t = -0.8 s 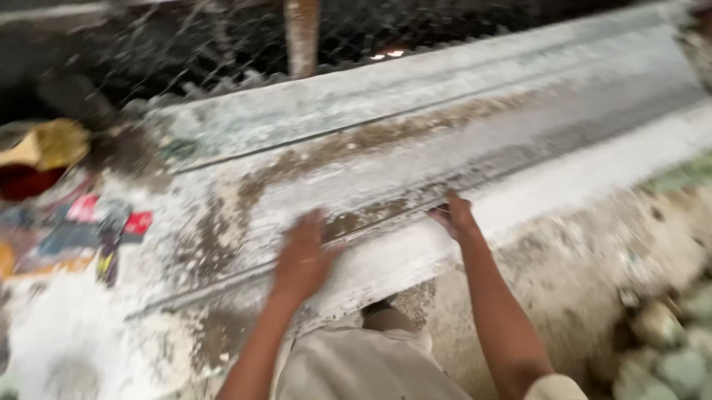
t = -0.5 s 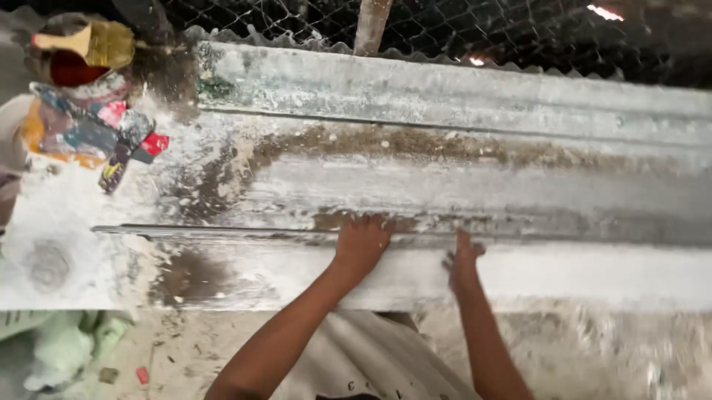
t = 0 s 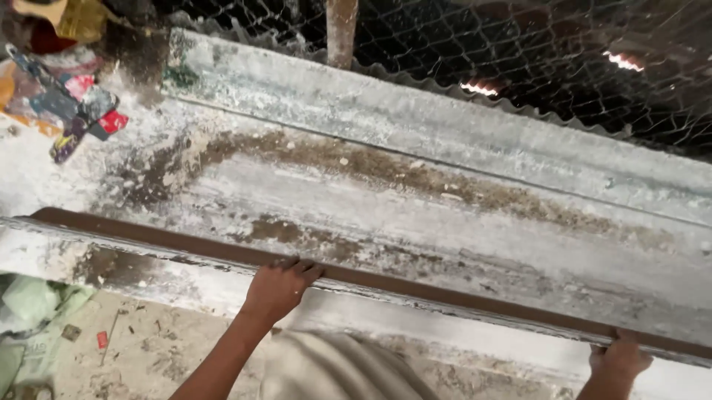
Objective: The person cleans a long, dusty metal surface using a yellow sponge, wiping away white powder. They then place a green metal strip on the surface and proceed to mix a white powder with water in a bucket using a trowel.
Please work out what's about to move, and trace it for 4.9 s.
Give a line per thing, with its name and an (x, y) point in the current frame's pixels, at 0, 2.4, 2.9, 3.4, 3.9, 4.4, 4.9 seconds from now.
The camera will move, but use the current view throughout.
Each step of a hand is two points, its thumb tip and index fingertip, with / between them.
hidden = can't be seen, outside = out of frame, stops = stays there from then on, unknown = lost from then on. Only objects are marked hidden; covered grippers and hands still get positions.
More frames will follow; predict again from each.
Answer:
long plaster-stained metal mold strip: (489, 312) (478, 152) stops
putty knife with purple and yellow handle: (76, 131) (76, 131) (76, 131) (76, 131) (76, 131) (85, 184) (31, 147)
left hand: (299, 277)/(316, 267) (377, 124)/(375, 95) (384, 121)/(373, 95) (215, 281)/(218, 266) (3, 237)/(19, 227) (37, 223)/(26, 213) outside

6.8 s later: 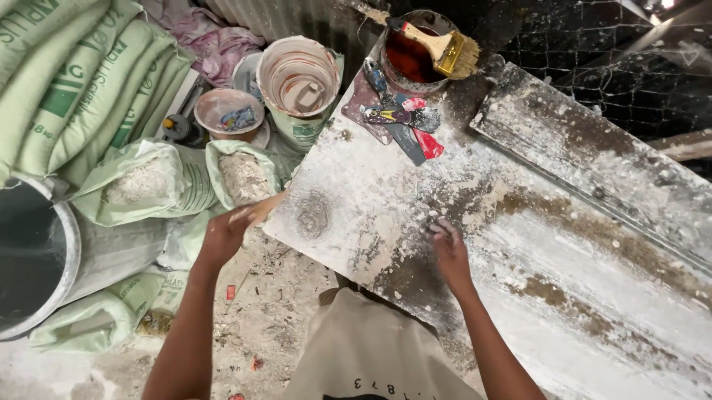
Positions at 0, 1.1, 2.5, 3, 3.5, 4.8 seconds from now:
orange-yellow flat scraper: (263, 208) (375, 222) (399, 257) (307, 211) (338, 222) (379, 212)
left hand: (248, 213)/(252, 202) (361, 231)/(374, 208) (391, 277)/(400, 270) (292, 225)/(315, 227) (323, 237)/(341, 239) (364, 228)/(379, 231)
right hand: (438, 232)/(440, 220) (484, 305)/(494, 292) (480, 312)/(459, 294) (476, 295)/(496, 304) (471, 296)/(485, 297) (462, 291)/(476, 291)

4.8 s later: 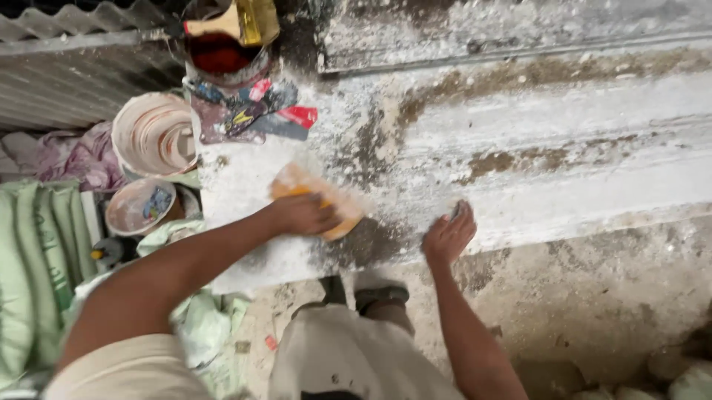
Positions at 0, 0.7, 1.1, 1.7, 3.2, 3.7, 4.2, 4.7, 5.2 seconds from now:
orange-yellow flat scraper: (318, 201) (386, 183) (270, 156) (318, 150) (473, 176) (323, 129) (360, 117) (373, 116) (284, 139)
left hand: (320, 224)/(335, 216) (389, 207)/(402, 205) (270, 135)/(261, 116) (313, 131)/(301, 113) (475, 156)/(470, 133) (321, 107)/(312, 82) (356, 94)/(350, 80) (368, 91)/(348, 69) (276, 120)/(267, 105)
right hand: (447, 213)/(464, 202) (448, 206)/(459, 193) (443, 203)/(458, 192) (481, 203)/(494, 186) (536, 183)/(545, 172) (507, 195)/(543, 181) (503, 198)/(537, 183) (511, 198)/(542, 181) (536, 196)/(561, 175)

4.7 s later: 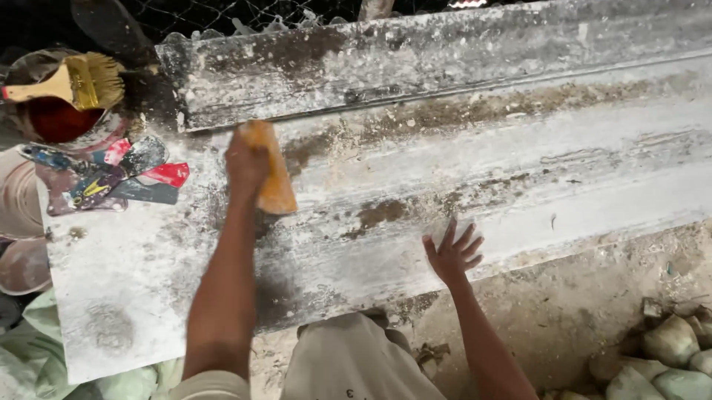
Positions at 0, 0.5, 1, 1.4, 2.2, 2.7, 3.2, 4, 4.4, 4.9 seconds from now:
orange-yellow flat scraper: (268, 169) (168, 202) (386, 164) (279, 264) (227, 313) (408, 218) (385, 183) (546, 188) (540, 168) (284, 133)
left hand: (260, 145)/(235, 125) (153, 186)/(144, 170) (382, 145)/(384, 125) (262, 253)/(241, 242) (221, 294)/(216, 289) (399, 205)/(387, 191) (379, 169)/(369, 169) (563, 172)/(541, 161) (531, 155)/(514, 141) (276, 113)/(263, 110)
right hand: (422, 237)/(454, 217) (439, 238)/(463, 215) (466, 223)/(480, 202) (478, 212)/(489, 188) (561, 261)/(551, 264) (471, 242)/(468, 247) (581, 227)/(569, 225) (635, 158)/(632, 142) (617, 163)/(625, 146) (612, 150)/(622, 137)

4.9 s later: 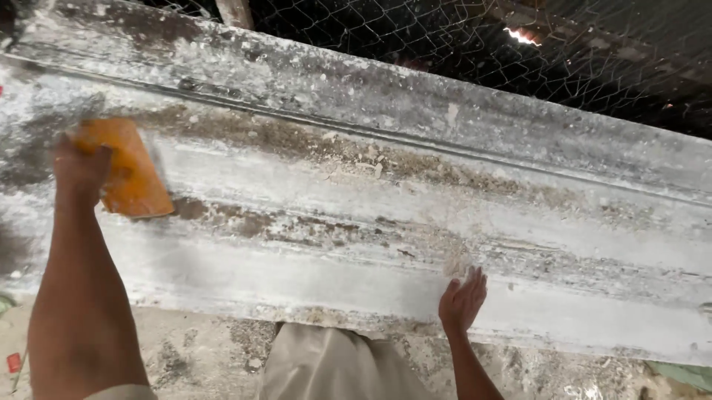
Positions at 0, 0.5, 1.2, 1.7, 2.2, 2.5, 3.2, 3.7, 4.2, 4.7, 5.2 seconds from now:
orange-yellow flat scraper: (125, 168) (405, 195) (421, 219) (269, 217) (480, 209) (334, 291) (384, 249) (440, 292) (381, 238) (605, 263) (429, 276)
left hand: (118, 147)/(107, 142) (406, 173)/(405, 153) (420, 200)/(414, 180) (274, 202)/(265, 190) (445, 179)/(440, 162) (339, 265)/(333, 244) (381, 235)/(378, 222) (444, 271)/(433, 256) (380, 224)/(379, 207) (612, 244)/(606, 226) (427, 264)/(417, 245)
right hand: (456, 277)/(473, 266) (452, 274)/(468, 263) (445, 270)/(464, 256) (515, 274)/(529, 258) (513, 274)/(520, 258) (511, 277)/(517, 260) (545, 300)/(560, 292) (541, 303)/(556, 295) (598, 321)/(597, 323) (608, 284)/(606, 276) (605, 287)/(608, 276)

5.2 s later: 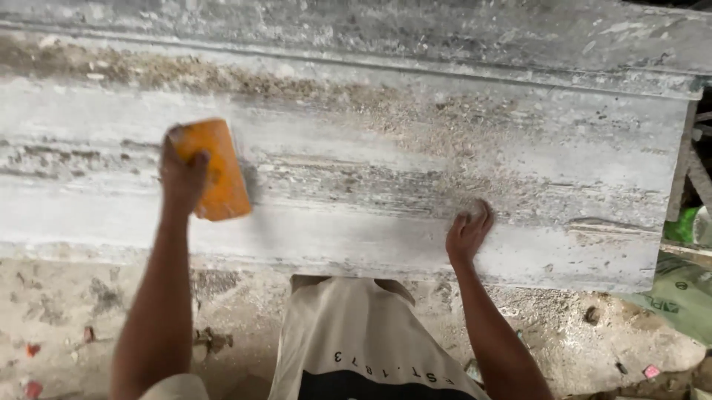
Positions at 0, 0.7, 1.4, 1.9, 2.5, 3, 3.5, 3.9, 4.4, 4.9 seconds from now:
orange-yellow flat scraper: (214, 170) (244, 178) (310, 167) (372, 135) (229, 182) (477, 170) (210, 253) (443, 201) (339, 252) (432, 242)
left hand: (209, 155)/(195, 130) (238, 200)/(259, 187) (295, 174)/(308, 163) (360, 106)/(358, 93) (238, 172)/(230, 151) (472, 160)/(462, 139) (213, 240)/(194, 220) (435, 189)/(422, 172) (333, 241)/(323, 227) (427, 229)/(413, 211)
right hand: (466, 210)/(480, 199) (486, 220)/(502, 213) (488, 233)/(506, 230) (484, 236)/(504, 233) (503, 235)/(521, 223) (500, 234)/(516, 218) (569, 247)/(554, 247) (574, 242)/(571, 237) (593, 262)/(591, 257) (553, 280)/(557, 270)

